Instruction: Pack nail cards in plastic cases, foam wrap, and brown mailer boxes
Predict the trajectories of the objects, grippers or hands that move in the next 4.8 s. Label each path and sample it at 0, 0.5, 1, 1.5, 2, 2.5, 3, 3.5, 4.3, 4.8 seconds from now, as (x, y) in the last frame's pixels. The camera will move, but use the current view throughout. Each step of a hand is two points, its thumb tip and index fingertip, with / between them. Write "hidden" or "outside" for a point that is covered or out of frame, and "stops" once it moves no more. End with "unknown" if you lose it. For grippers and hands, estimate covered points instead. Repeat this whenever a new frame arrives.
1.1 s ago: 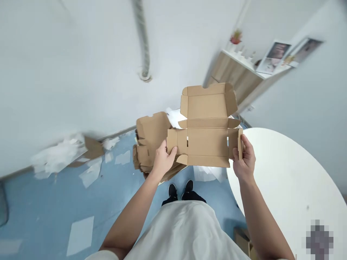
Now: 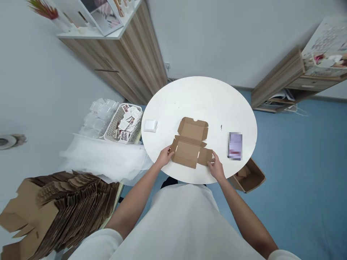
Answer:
left hand: (173, 152)/(174, 146) (176, 166)/(180, 154) (177, 161)/(183, 152) (179, 160)/(187, 143) (169, 161)/(164, 145) (171, 154)/(173, 151) (174, 153)/(174, 152) (175, 154)/(172, 147) (181, 164)/(180, 142) (182, 165)/(180, 142)
right hand: (209, 162)/(213, 151) (205, 145)/(210, 137) (206, 141)/(205, 143) (198, 151)/(204, 139) (194, 165)/(195, 146) (191, 166)/(193, 147) (190, 171)/(190, 150) unknown

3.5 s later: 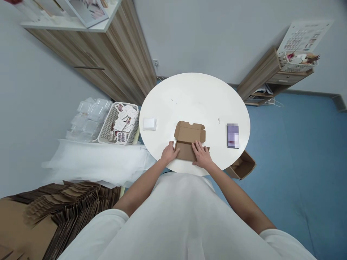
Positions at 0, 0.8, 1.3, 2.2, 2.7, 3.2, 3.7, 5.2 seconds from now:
brown cardboard mailer box: (189, 141) (191, 140) (191, 139) (193, 136) (194, 132) stops
white foam-wrapped case: (150, 123) (150, 123) (150, 123) (150, 123) (150, 123) (150, 123) (151, 125) (194, 142)
left hand: (178, 150)/(174, 143) (185, 158)/(182, 138) (186, 159)/(182, 138) (188, 155)/(181, 144) (190, 153)/(180, 142) (148, 132)/(141, 128) (149, 130)/(146, 124) (187, 145)/(187, 139)

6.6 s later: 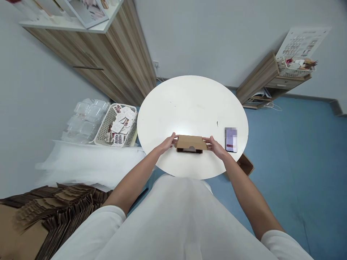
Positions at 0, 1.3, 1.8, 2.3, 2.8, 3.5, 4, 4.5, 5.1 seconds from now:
brown cardboard mailer box: (191, 144) (190, 149) (190, 146) (191, 145) (191, 147) (190, 148) (189, 150) (187, 150) (205, 169)
left hand: (175, 134)/(180, 137) (178, 162)/(179, 148) (181, 147)/(179, 141) (181, 145)/(179, 137) (179, 141)/(179, 139) (178, 148)/(179, 143) (182, 157)/(178, 152) (182, 157)/(178, 147) (209, 166)/(208, 154)
right hand: (211, 136)/(202, 139) (199, 162)/(201, 152) (204, 147)/(203, 142) (204, 142)/(202, 149) (205, 143)/(201, 143) (202, 150)/(202, 144) (201, 156)/(203, 152) (200, 159)/(201, 149) (228, 177)/(230, 174)

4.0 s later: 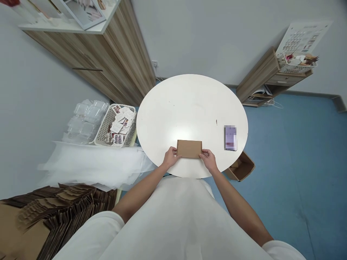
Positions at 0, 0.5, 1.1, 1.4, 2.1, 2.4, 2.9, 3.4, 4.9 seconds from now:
brown cardboard mailer box: (189, 149) (187, 150) (205, 168) (221, 175) (236, 164) (236, 164) (236, 164) hidden hidden
left hand: (181, 156)/(177, 151) (181, 155)/(178, 146) (209, 165)/(207, 153) (244, 175)/(241, 160) (276, 177)/(271, 163) (255, 174)/(250, 165) (191, 177)/(188, 169) (162, 186)/(159, 177) (111, 131)/(116, 130)
right hand: (200, 155)/(202, 150) (199, 157)/(201, 148) (227, 175)/(230, 172) (261, 183)/(262, 180) (291, 188)/(294, 187) (268, 182)/(267, 176) (213, 165)/(210, 162) (168, 172)/(166, 169) (117, 129)/(119, 124)

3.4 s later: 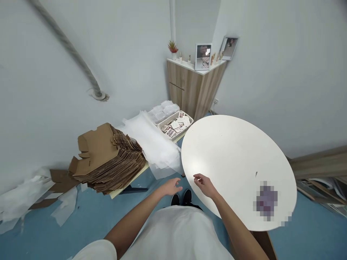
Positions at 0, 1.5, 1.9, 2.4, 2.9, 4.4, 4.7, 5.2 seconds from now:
card of dark blue nails: hidden (174, 125) (180, 127) (215, 163) (233, 180) (229, 174) (228, 174) (206, 157)
left hand: (183, 187)/(181, 180) (172, 125)/(173, 127) (178, 129)/(180, 131) (208, 165)/(214, 160) (228, 177)/(226, 179) (220, 179)/(227, 165) (219, 178)/(227, 166) (200, 160)/(204, 151)
right hand: (195, 180)/(193, 177) (176, 126)/(178, 124) (181, 130)/(183, 127) (219, 171)/(219, 165) (239, 184)/(235, 185) (235, 181)/(237, 178) (233, 181)/(235, 175) (207, 166)/(211, 157)

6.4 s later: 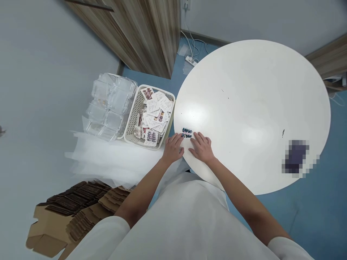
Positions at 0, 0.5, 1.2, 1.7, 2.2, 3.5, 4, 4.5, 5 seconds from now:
clear plastic case: hidden hidden hidden hidden hidden (107, 108) (113, 100) (118, 146) (181, 222)
left hand: (182, 148)/(185, 138) (183, 143)/(184, 132) (184, 143)/(184, 133) (184, 150)/(184, 142) (173, 191)/(167, 181) (120, 122)/(117, 115) (120, 111)/(118, 103) (119, 141)/(114, 134) (176, 210)/(170, 190)
right hand: (191, 149)/(191, 140) (189, 142)/(190, 134) (190, 143)/(191, 134) (208, 152)/(206, 145) (211, 173)/(208, 166) (132, 110)/(134, 99) (126, 101)/(129, 91) (131, 141)/(138, 131) (200, 213)/(199, 196)

